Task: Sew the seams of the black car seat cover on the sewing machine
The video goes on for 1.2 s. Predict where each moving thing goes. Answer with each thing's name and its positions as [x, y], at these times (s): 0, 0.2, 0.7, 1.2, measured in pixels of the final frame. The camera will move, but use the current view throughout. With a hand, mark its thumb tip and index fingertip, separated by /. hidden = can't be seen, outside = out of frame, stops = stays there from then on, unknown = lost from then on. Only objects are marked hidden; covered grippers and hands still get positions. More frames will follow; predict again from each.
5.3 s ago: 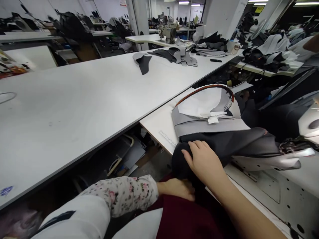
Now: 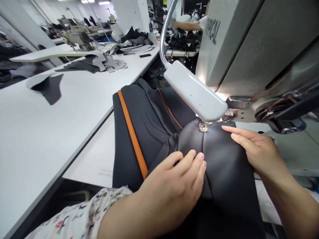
black car seat cover with orange trim: [182, 149] [181, 145] [178, 160] [176, 162]
left hand: [198, 183]/[205, 165] [195, 171]/[204, 156] [194, 148]/[205, 145] [199, 142]/[206, 143]
right hand: [230, 133]/[224, 127] [230, 130]/[225, 124] [230, 124]/[226, 120] [227, 120]/[224, 117]

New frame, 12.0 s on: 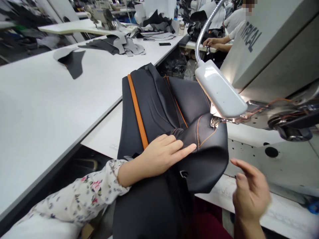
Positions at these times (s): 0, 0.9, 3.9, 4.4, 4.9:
black car seat cover with orange trim: [167, 136] [156, 138] hidden [174, 129] [165, 137]
left hand: [179, 150]/[193, 146] [188, 149]/[185, 136] unknown
right hand: [237, 172]/[235, 161] [162, 162]/[162, 155] unknown

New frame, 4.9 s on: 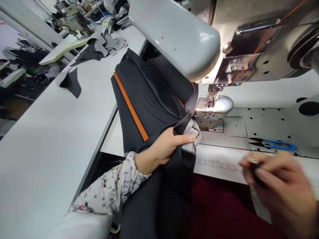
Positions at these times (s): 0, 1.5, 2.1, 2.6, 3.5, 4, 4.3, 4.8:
black car seat cover with orange trim: [157, 129] [156, 125] [153, 128] [153, 125] [156, 122] [153, 127] stops
thin metal awl: [255, 167] hidden hidden [237, 148] [231, 152] [222, 143] [216, 138] [239, 129]
left hand: [199, 139]/[196, 136] [197, 136]/[196, 135] [197, 140]/[192, 141] [193, 135]/[192, 133] [191, 136]/[188, 129] [187, 143]/[182, 120] [192, 161]/[191, 134] [172, 151]/[177, 135]
right hand: [246, 164]/[248, 167] [219, 153]/[203, 139] [210, 141]/[215, 161] [211, 147]/[210, 134] [212, 150]/[203, 142] [192, 135]/[191, 131] [194, 141]/[196, 138] [197, 128]/[197, 124]

